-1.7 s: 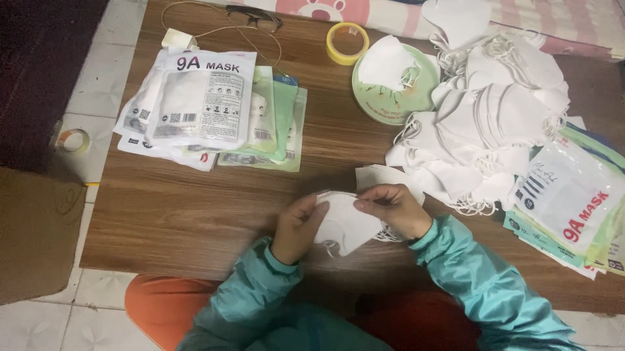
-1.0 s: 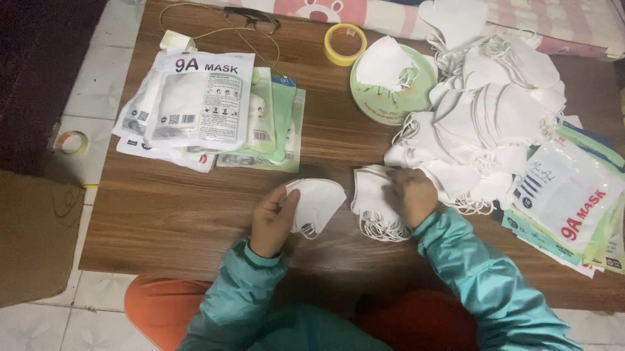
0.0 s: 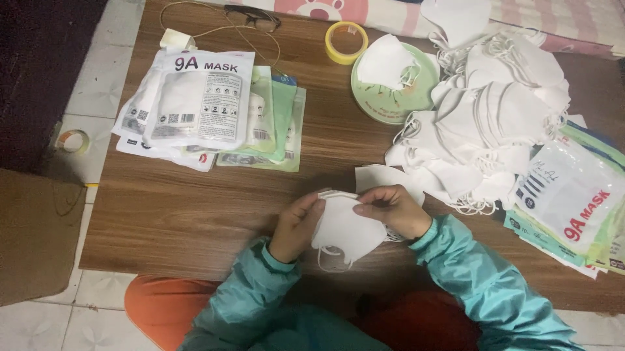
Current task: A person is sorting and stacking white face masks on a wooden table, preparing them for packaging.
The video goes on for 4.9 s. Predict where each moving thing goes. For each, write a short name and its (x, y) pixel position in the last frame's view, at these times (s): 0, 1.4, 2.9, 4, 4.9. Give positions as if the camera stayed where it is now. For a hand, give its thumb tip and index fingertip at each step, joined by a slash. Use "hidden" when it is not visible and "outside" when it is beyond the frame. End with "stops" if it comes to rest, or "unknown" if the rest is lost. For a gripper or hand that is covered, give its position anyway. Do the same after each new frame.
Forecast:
stack of white face masks: (342, 222) (317, 208) (327, 207) (325, 211) (328, 212)
white folded face mask: (383, 179) (377, 191) (329, 207) hidden hidden
white folded face mask: hidden hidden hidden (383, 184) (381, 216)
left hand: (322, 203)/(332, 194) (294, 193)/(296, 180) (307, 199)/(306, 186) (306, 199)/(306, 186) (310, 199)/(311, 187)
right hand: (355, 211)/(357, 208) (386, 187)/(390, 177) (374, 188)/(374, 174) (393, 193)/(398, 164) (375, 211)/(373, 207)

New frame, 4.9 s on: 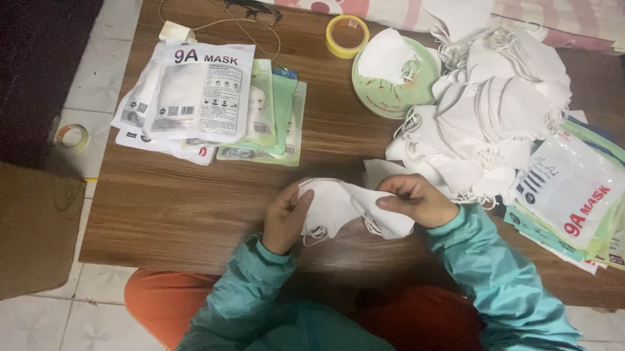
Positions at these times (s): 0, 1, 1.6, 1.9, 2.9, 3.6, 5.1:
stack of white face masks: (328, 206) (339, 215) (344, 215) (345, 215) (332, 205) (322, 207) (328, 207)
white folded face mask: (381, 210) (345, 216) (347, 216) (348, 216) hidden hidden hidden
white folded face mask: hidden (394, 180) (394, 180) (394, 180) (394, 180) (366, 209) (331, 208)
left hand: (310, 193)/(311, 180) (321, 201)/(328, 187) (322, 204)/(327, 185) (331, 209)/(327, 189) (318, 205)/(318, 183) (320, 201)/(319, 187) (307, 195)/(311, 190)
right hand: (375, 204)/(373, 200) (350, 203)/(353, 198) (350, 199)/(357, 198) (347, 199)/(355, 199) (395, 187)/(402, 162) (377, 192)/(373, 189) (391, 186)/(399, 158)

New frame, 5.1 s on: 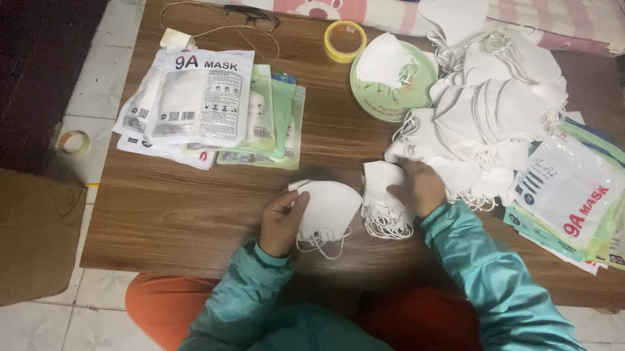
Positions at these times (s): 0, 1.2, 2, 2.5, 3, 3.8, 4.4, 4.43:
stack of white face masks: (327, 209) (342, 218) (328, 208) (327, 207) (323, 212) (341, 220) (328, 211) (328, 211)
white folded face mask: (383, 182) (349, 219) (329, 208) hidden hidden hidden hidden hidden
white folded face mask: hidden (387, 180) (387, 180) (385, 190) (358, 216) (350, 221) (330, 213) (330, 213)
left hand: (307, 197)/(310, 192) (328, 202)/(332, 200) (302, 195)/(307, 189) (304, 194)/(308, 189) (315, 197)/(320, 192) (328, 204)/(329, 200) (305, 198)/(308, 195) (305, 198)/(308, 195)
right hand: (390, 188)/(397, 159) (355, 200)/(355, 199) (386, 193)/(393, 163) (383, 187)/(387, 176) (359, 204)/(360, 207) (352, 207)/(351, 208) (388, 189)/(392, 164) (387, 189)/(392, 164)

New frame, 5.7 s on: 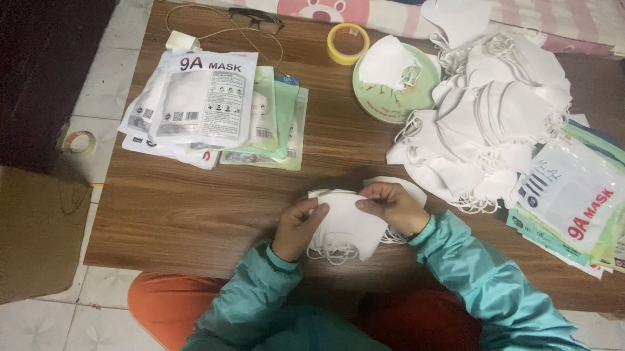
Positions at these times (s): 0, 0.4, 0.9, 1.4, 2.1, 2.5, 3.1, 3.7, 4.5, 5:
stack of white face masks: (344, 222) (345, 221) (330, 211) (326, 209) (342, 223) (349, 226) (336, 217) (334, 213) (347, 221) (319, 204)
white folded face mask: (352, 222) (348, 221) (330, 212) hidden hidden hidden hidden hidden hidden hidden
white folded face mask: hidden hidden (385, 197) (406, 203) (356, 227) (354, 227) (337, 217) hidden hidden hidden
white folded face mask: hidden hidden hidden hidden hidden hidden (385, 195) (403, 207) (355, 222) (321, 203)
left hand: (326, 209)/(329, 203) (324, 206)/(326, 202) (306, 197)/(309, 194) (306, 198)/(308, 194) (332, 208)/(333, 204) (338, 210)/(336, 205) (316, 201)/(315, 198) (316, 199)/(318, 195) (336, 210)/(341, 203) (294, 186)/(298, 180)
right hand: (358, 204)/(358, 202) (360, 199)/(359, 197) (388, 195)/(393, 171) (405, 189)/(404, 182) (356, 207)/(358, 203) (353, 208)/(353, 204) (394, 194)/(393, 175) (409, 193)/(402, 187) (360, 203)/(360, 202) (385, 195)/(387, 178)

